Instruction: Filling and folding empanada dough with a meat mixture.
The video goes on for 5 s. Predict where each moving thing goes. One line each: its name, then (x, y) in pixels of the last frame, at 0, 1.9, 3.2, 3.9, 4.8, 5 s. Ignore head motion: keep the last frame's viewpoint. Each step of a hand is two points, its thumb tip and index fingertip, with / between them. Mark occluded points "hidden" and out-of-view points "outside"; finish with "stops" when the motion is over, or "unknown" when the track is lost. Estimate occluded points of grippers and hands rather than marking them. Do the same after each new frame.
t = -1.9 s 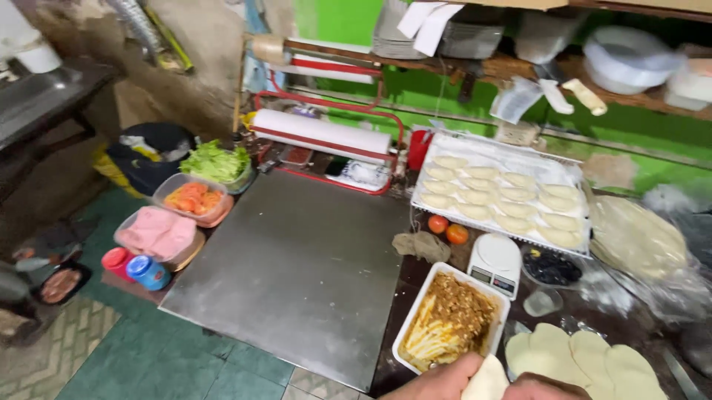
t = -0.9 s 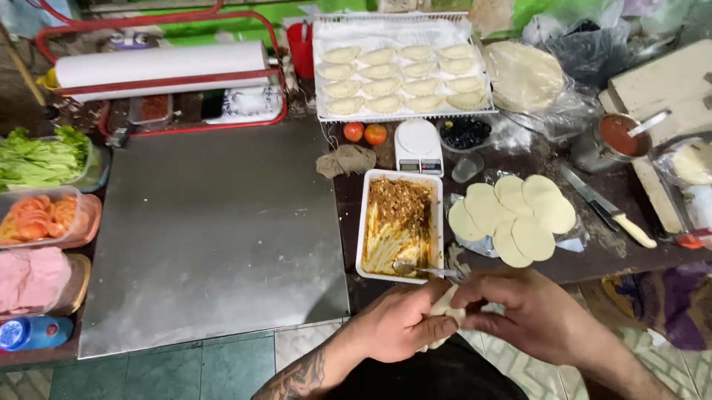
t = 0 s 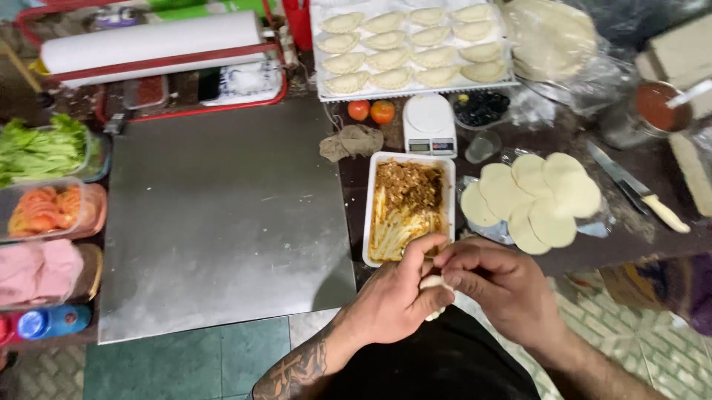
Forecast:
empanada dough round: (564, 174) hidden (532, 175) (489, 194) (367, 226) (343, 236)
right hand: (450, 276)/(448, 273) (495, 167)/(500, 153) (543, 184)/(545, 179) (479, 168)/(485, 162) (448, 244)/(450, 224) (445, 268)/(445, 251)

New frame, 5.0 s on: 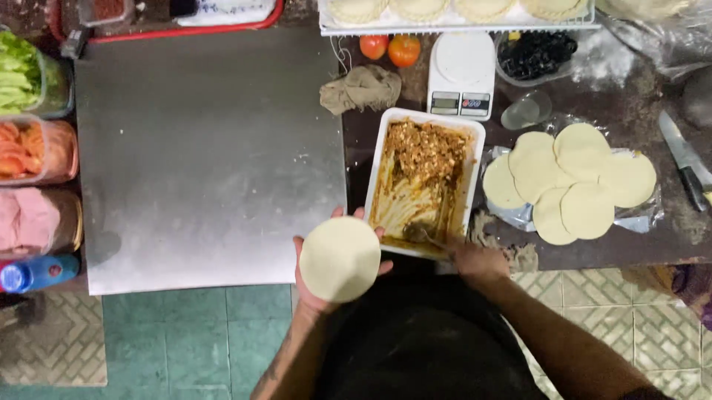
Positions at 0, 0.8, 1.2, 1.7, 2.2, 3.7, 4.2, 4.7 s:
empanada dough round: (339, 259) (340, 297) (330, 265) (340, 257) (368, 229) (318, 255) (336, 254) (362, 238)
metal spoon: (432, 238) (423, 181) (414, 240) (400, 248) (382, 225) (421, 244) (396, 248) hidden
left hand: (294, 238)/(344, 209) (304, 269)/(350, 251) (300, 242)/(339, 234) (313, 235)/(350, 230) (341, 211)/(371, 199) (290, 236)/(325, 227) (313, 232)/(345, 229) (329, 214)/(363, 202)
right hand: (452, 263)/(454, 240) (431, 225)/(427, 212) (428, 242)/(426, 240) (413, 255)/(406, 250) (411, 262)/(403, 241) (446, 252)/(441, 234) (413, 257)/(414, 254) (409, 259)/(399, 240)

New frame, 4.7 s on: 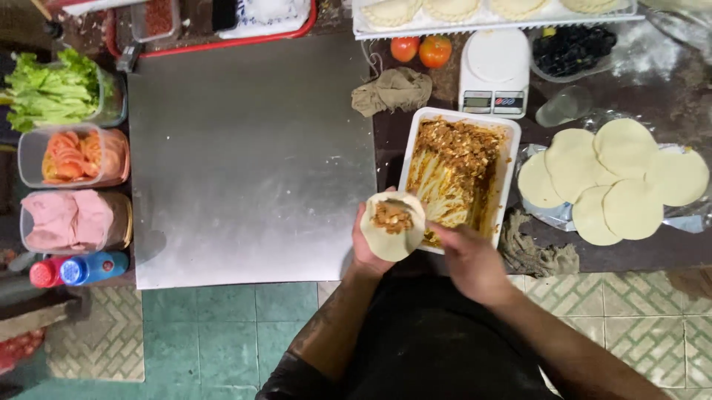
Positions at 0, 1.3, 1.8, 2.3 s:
empanada dough round: (393, 226) (408, 187) (487, 219) (561, 234)
left hand: (359, 202)/(393, 189) (368, 182)/(404, 158) (531, 239)/(472, 176) (639, 297)/(616, 234)

